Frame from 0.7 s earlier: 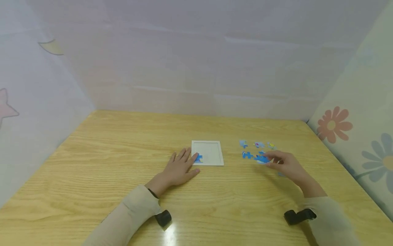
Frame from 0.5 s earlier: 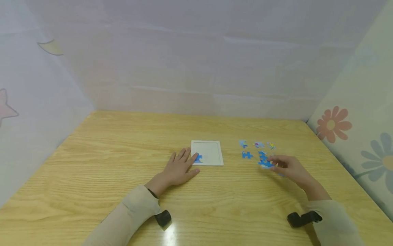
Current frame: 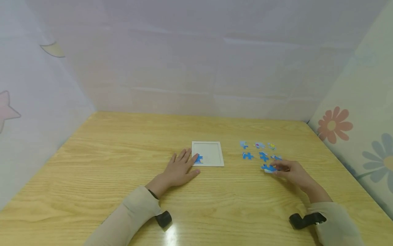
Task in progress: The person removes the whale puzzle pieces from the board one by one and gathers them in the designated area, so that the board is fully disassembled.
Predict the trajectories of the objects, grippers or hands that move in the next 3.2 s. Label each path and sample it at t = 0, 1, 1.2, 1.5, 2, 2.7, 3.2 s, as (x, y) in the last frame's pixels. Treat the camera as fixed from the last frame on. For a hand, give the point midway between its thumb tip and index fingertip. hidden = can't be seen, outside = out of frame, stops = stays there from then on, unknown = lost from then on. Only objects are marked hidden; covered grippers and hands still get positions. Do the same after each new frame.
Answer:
right hand: (267, 169) (266, 170) (267, 168) (267, 165) (270, 157) (230, 145) unknown

